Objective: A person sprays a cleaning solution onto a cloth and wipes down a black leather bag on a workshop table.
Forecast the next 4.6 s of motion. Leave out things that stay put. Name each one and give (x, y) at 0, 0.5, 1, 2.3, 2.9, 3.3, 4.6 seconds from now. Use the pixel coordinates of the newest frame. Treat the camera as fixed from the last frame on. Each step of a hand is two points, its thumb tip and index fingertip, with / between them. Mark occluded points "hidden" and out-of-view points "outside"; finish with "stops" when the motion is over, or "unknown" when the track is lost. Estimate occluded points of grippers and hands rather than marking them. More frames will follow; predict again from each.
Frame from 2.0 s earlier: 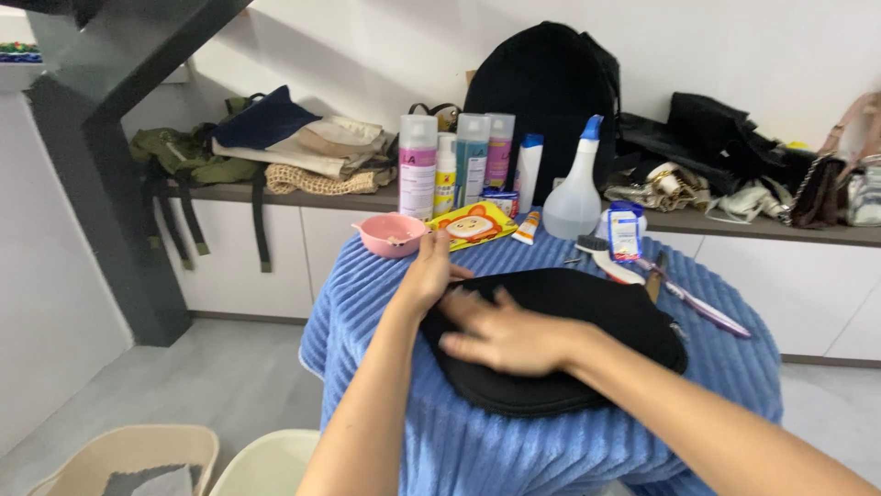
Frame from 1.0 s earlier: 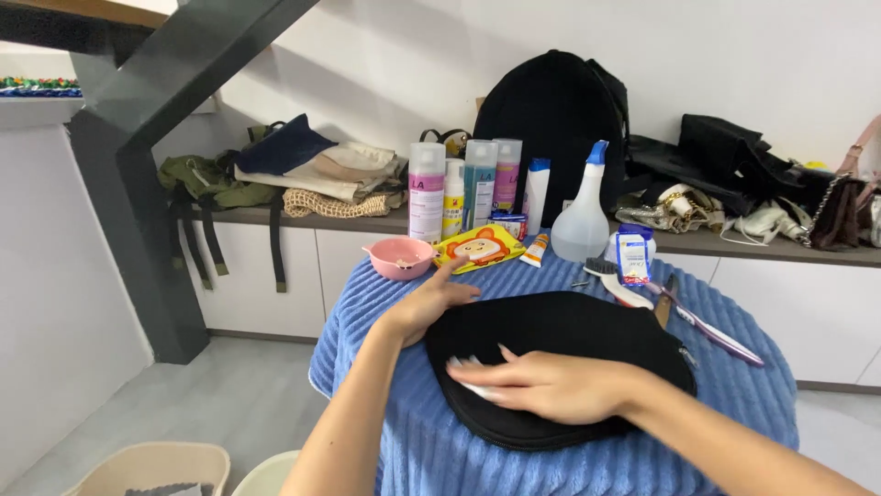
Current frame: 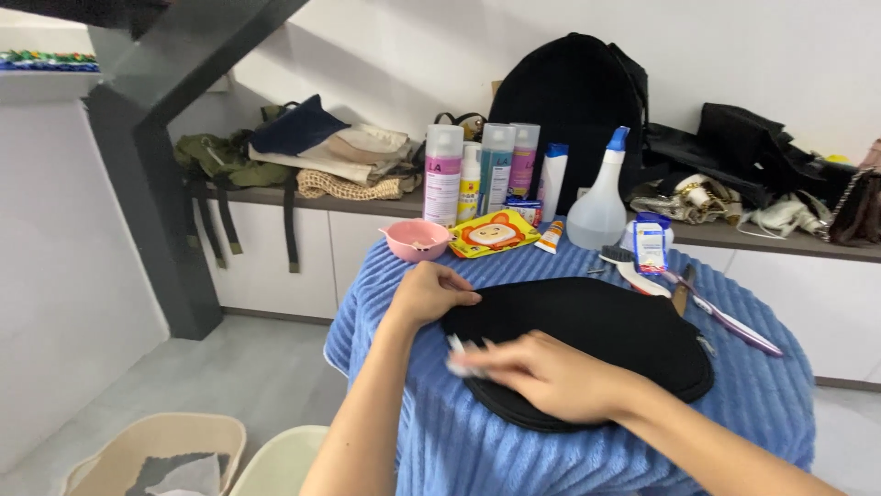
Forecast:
flat black bag: (578, 338) (576, 349) (579, 353) (590, 361) (593, 362) (599, 352) (588, 360)
white wipe cloth: (465, 358) (493, 410) (493, 391) (527, 392) (625, 379) (492, 363) (645, 351)
right hand: (485, 373)/(446, 362) (525, 424)/(478, 421) (509, 446)/(474, 399) outside/(518, 404) (581, 481)/(611, 382) (472, 493)/(489, 365) (636, 397)/(630, 338)

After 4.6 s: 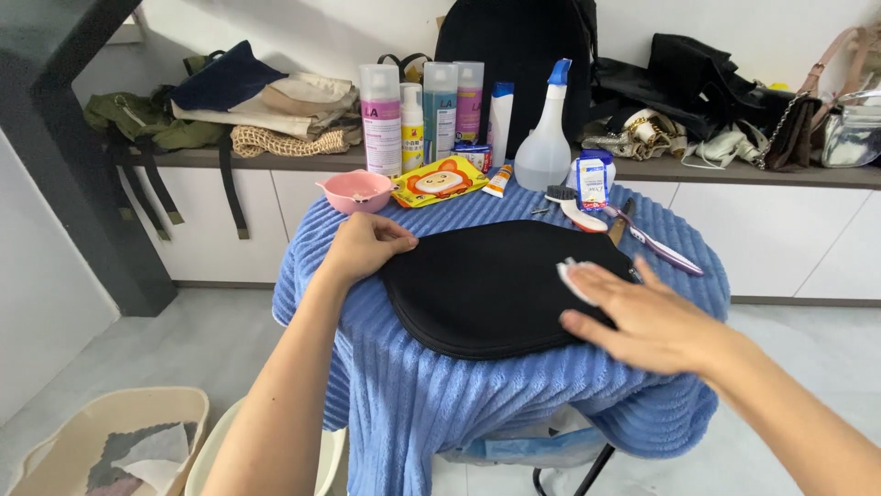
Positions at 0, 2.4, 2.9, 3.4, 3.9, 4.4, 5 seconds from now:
flat black bag: (504, 287) (525, 294) (525, 294) (525, 294) (494, 288) (494, 287) (489, 276)
white wipe cloth: (574, 278) (598, 270) (598, 270) (598, 270) (560, 258) (492, 248) (484, 293)
right hand: (561, 321)/(562, 268) (664, 292)/(710, 102) (717, 265)/(611, 109) (534, 325)/(543, 210) (533, 301)/(539, 278) (480, 302)/(487, 273) (497, 351)/(467, 299)

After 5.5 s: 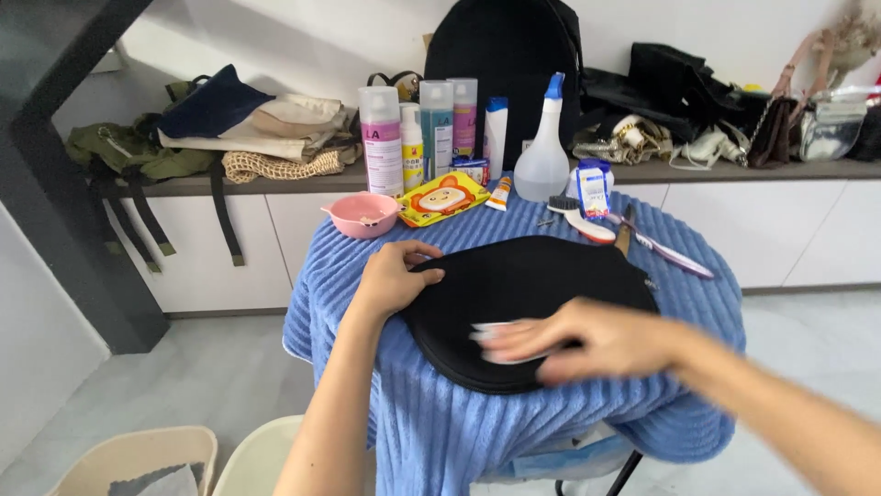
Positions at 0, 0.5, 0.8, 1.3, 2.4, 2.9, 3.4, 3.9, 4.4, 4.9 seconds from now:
white wipe cloth: (498, 339) (486, 338) (534, 266) (565, 256) (532, 251) (495, 261) (501, 278) (500, 361) (442, 319) (459, 305)
left hand: (438, 273)/(439, 252) (437, 273)/(439, 255) (435, 272)/(438, 253) (435, 272)/(439, 255) (430, 272)/(433, 262) (423, 272)/(418, 259) (422, 270)/(419, 259) (417, 273)/(420, 243) (418, 274)/(424, 253) (418, 272)/(425, 254)
right hand: (531, 376)/(491, 352) (527, 396)/(478, 353) (535, 330)/(514, 282) (541, 309)/(545, 266) (525, 299)/(520, 260) (496, 314)/(486, 270) (511, 301)/(492, 289) (534, 369)/(492, 374) (457, 375)/(423, 345) (493, 332)/(447, 325)

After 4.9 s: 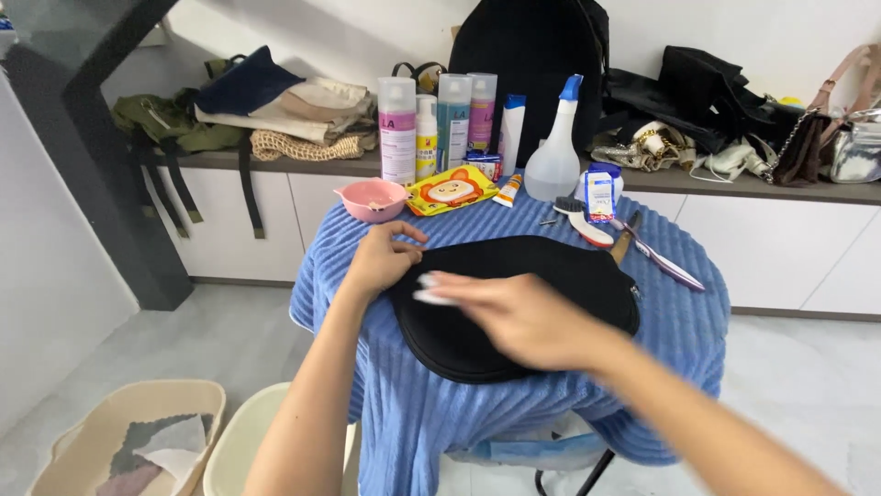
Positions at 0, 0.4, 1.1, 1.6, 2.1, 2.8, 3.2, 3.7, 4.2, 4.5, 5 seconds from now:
flat black bag: (516, 296) (510, 308) (509, 309) (489, 307) (482, 319) (477, 331) (484, 334) (478, 332) (481, 336) (516, 293) (536, 275)
white wipe cloth: (432, 289) (497, 375) (644, 317) (690, 259) (576, 259) (601, 263) (644, 235) (583, 272) (575, 277) (608, 257) (453, 297)
left hand: (416, 261)/(425, 245) (416, 262)/(424, 250) (425, 248)/(429, 240) (642, 360)/(600, 318) (557, 263)/(540, 275) (550, 271)/(546, 290) (554, 273)/(546, 288) (554, 284)/(550, 287) (573, 298)/(563, 289) (485, 360)/(504, 307) (459, 315)/(461, 321)
right hand: (468, 319)/(428, 308) (572, 391)/(496, 397) (679, 316)/(653, 289) (714, 267)/(709, 244) (605, 281)/(583, 246) (603, 265)/(586, 268) (664, 233)/(646, 238) (592, 275)/(583, 281) (574, 271)/(581, 283) (616, 252)/(609, 267) (454, 301)/(447, 285)

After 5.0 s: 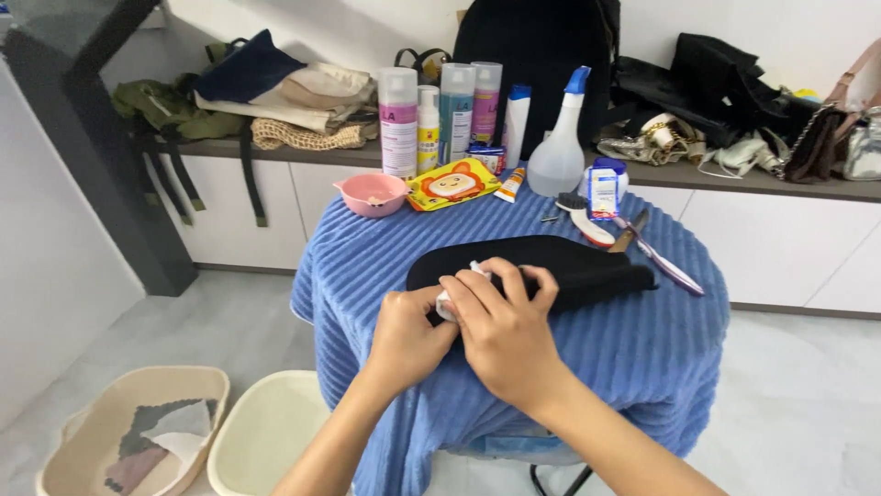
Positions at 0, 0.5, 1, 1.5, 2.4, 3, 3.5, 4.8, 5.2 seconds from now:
flat black bag: (537, 273) (520, 283) (515, 292) (555, 278) (537, 291) (542, 297) (528, 280) (539, 347) (548, 333)
white wipe cloth: (452, 298) (630, 278) (518, 273) (442, 257) (419, 289) (424, 280) (595, 264) (649, 275) (629, 275)
left hand: (458, 312)/(460, 319) (465, 289)/(465, 288) (464, 328)/(452, 282) (442, 282)/(430, 293) (435, 317)/(433, 298) (441, 313)/(436, 291) (432, 288)/(423, 290) (462, 234)/(452, 236) (464, 243)/(475, 226)
right hand: (453, 301)/(446, 285) (636, 275)/(630, 277) (520, 269)/(527, 285) (450, 258)/(443, 245) (416, 300)/(414, 289) (428, 277)/(435, 278) (609, 252)/(592, 253) (659, 248)/(652, 263) (632, 274)/(640, 252)

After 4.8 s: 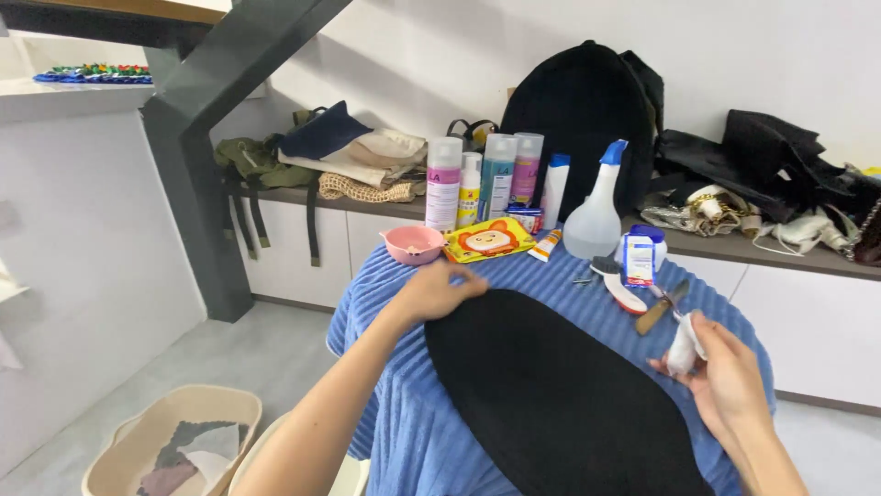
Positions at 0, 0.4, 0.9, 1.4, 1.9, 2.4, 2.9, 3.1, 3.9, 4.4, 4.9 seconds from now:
flat black bag: (557, 406) (570, 394) (568, 400) (561, 404) (568, 407) (572, 405) (567, 388) stops
white wipe cloth: (684, 346) (661, 342) (616, 309) (521, 343) (529, 347) (605, 303) (580, 319) (585, 304) (592, 285) (626, 276) (595, 308)
left hand: (488, 283)/(479, 286) (490, 293)/(503, 279) (490, 304)/(491, 295) (496, 312)/(491, 292) (496, 312)/(491, 297) (494, 315)/(490, 295) (509, 283)/(505, 277) (590, 296)/(583, 273) (583, 241)/(590, 260) (610, 273)/(611, 270) (599, 269)/(598, 268)
right hand: (695, 318)/(687, 332) (664, 342)/(673, 320) (608, 315)/(616, 300) (523, 365)/(511, 347) (516, 381)/(510, 337) (599, 270)/(596, 278) (569, 284)/(569, 297) (592, 280)/(591, 278) (596, 272)/(587, 284) (603, 273)/(603, 277) (594, 297)/(584, 289)

